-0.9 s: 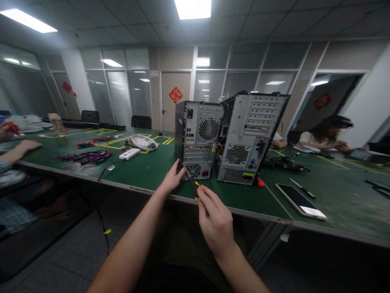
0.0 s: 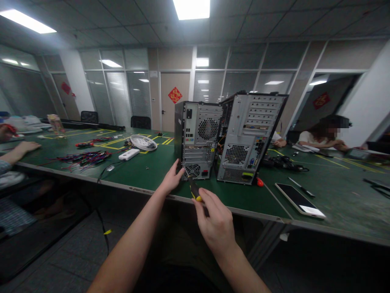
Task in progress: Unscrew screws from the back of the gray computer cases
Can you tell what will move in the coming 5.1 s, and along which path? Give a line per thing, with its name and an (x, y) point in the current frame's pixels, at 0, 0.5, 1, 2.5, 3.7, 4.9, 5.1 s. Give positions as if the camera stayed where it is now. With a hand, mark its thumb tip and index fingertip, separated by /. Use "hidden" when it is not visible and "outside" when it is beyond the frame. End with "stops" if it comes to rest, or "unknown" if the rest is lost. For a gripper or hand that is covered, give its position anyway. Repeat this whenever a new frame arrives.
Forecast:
right hand: (198, 200)/(196, 189) (202, 199)/(193, 187) (200, 198)/(198, 189) (204, 196)/(203, 187) (203, 195)/(204, 189) (202, 199)/(194, 190) (198, 199)/(196, 192)

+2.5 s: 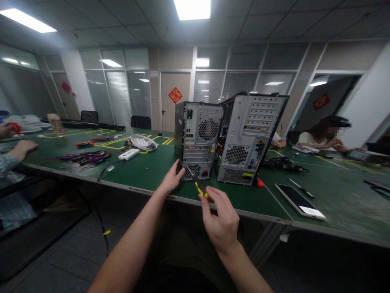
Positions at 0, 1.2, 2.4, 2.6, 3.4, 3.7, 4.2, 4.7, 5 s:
right hand: (205, 196)/(203, 188) (204, 195)/(204, 190) (202, 200)/(194, 190) (198, 199)/(197, 192) (201, 199)/(197, 188) (197, 199)/(198, 192) stops

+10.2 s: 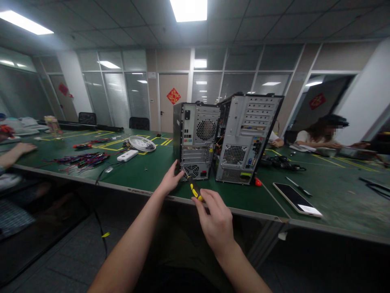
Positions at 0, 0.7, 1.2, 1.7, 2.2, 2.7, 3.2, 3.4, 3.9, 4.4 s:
right hand: (198, 198)/(196, 191) (198, 198)/(198, 191) (197, 197)/(199, 193) (197, 197)/(197, 193) (196, 197)/(199, 199) (197, 198)/(193, 188) stops

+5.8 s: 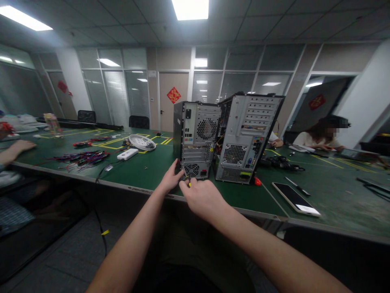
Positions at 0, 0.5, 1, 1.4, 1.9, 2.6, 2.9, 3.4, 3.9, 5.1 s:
black and yellow screwdriver: (190, 184) (190, 184) (194, 183) (210, 204) (214, 209) (221, 207) (227, 206) (224, 205) (223, 204) (220, 204)
right hand: (188, 189)/(184, 183) (188, 188)/(186, 182) (195, 189)/(195, 187) (213, 214)/(212, 209) (217, 221)/(217, 214) (223, 219)/(224, 212) (228, 217)/(228, 210) (227, 217)/(224, 208) (227, 218)/(223, 208) (222, 216)/(221, 207)

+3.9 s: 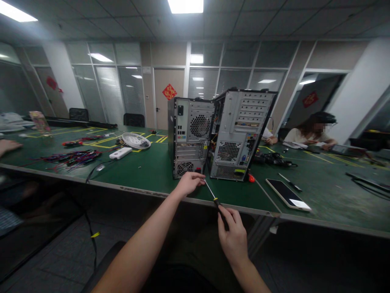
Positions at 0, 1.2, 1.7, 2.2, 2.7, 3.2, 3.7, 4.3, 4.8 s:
black and yellow screwdriver: (217, 202) (214, 201) (215, 200) (216, 188) (213, 183) (212, 182) stops
right hand: (221, 215)/(217, 205) (216, 214)/(215, 204) (217, 213)/(216, 204) (217, 198)/(217, 190) (215, 193)/(214, 186) (213, 192)/(212, 185) stops

